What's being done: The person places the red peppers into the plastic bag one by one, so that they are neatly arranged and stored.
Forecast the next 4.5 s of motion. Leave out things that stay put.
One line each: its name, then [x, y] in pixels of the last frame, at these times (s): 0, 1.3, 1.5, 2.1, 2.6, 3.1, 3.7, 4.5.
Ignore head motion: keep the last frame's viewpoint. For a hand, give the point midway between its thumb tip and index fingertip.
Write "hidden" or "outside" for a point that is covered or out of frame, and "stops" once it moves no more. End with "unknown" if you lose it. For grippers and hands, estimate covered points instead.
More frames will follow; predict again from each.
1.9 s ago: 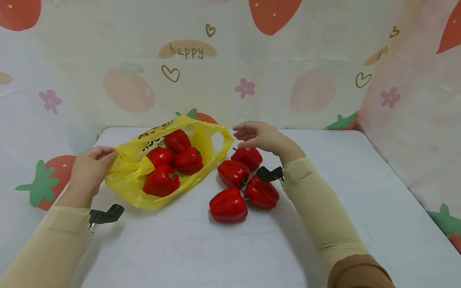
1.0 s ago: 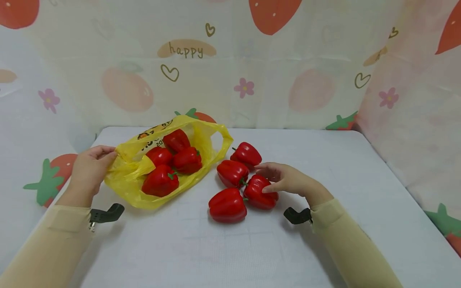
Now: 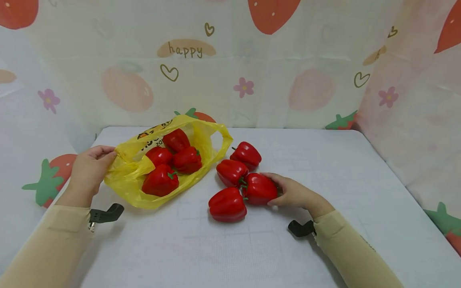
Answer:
red bell pepper: [261, 189] [265, 180] [266, 173] [225, 142] [188, 140] [178, 139] [174, 140] [174, 140]
right hand: [258, 186] [266, 174] [267, 168] [231, 140] [198, 137] [185, 137] [183, 137] [188, 136]

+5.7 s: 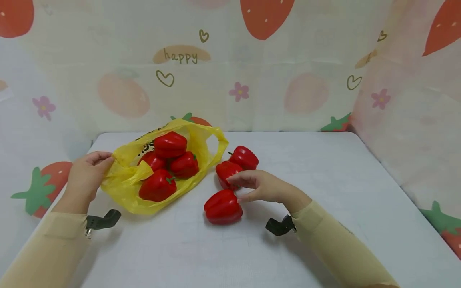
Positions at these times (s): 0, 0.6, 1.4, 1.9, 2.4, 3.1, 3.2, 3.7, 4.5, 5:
red bell pepper: [223, 206] [223, 206] [223, 208] [223, 197] [201, 171] [161, 158] [159, 158] [150, 162] [143, 163] [140, 163]
right hand: [230, 187] [229, 198] [227, 202] [227, 192] [209, 168] [172, 157] [169, 157] [161, 156] [158, 164] [156, 165]

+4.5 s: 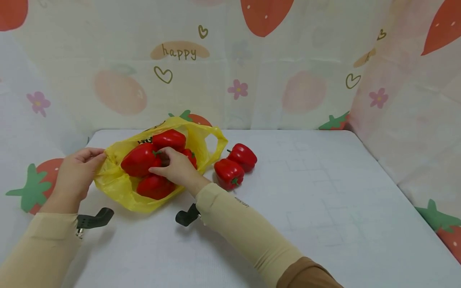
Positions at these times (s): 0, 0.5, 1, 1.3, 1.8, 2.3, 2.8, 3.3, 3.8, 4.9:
red bell pepper: [141, 160] [138, 160] [131, 162] [129, 166] stops
right hand: [156, 161] [154, 162] [150, 165] [149, 169] [154, 164] [193, 140] [241, 143] [244, 153] [243, 157] [241, 148]

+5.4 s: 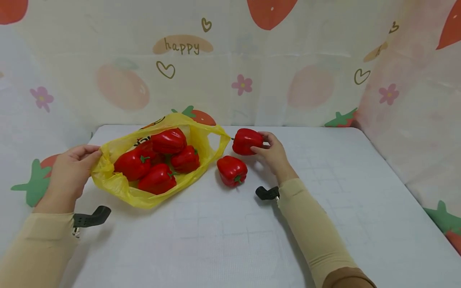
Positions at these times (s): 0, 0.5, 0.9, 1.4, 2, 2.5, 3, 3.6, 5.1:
red bell pepper: [248, 142] [239, 125] [197, 137] [164, 149] [154, 151] [150, 153] stops
right hand: [250, 140] [244, 125] [205, 133] [175, 143] [164, 146] [160, 147] [163, 150] [167, 149] [234, 155]

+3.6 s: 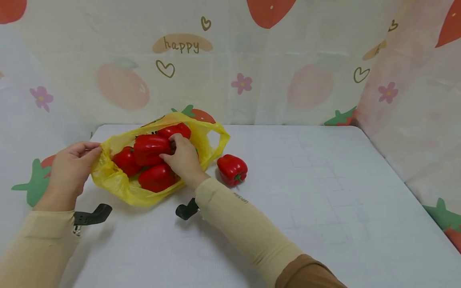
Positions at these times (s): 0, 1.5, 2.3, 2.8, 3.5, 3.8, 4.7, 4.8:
red bell pepper: [232, 170] [232, 170] [232, 168] [232, 164] [234, 161] [225, 153] [184, 146] [182, 146]
right hand: [167, 148] [234, 154] [232, 164] [233, 162] [235, 157] [228, 151] [191, 142] [190, 142]

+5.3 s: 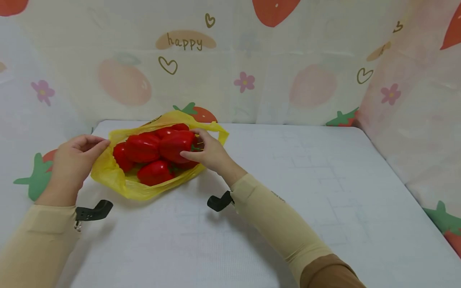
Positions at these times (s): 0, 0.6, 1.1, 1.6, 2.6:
red bell pepper: [178, 146] [165, 152] [153, 154] [161, 146] [153, 150]
right hand: [186, 142] [172, 149] [161, 149] [165, 143] [168, 149]

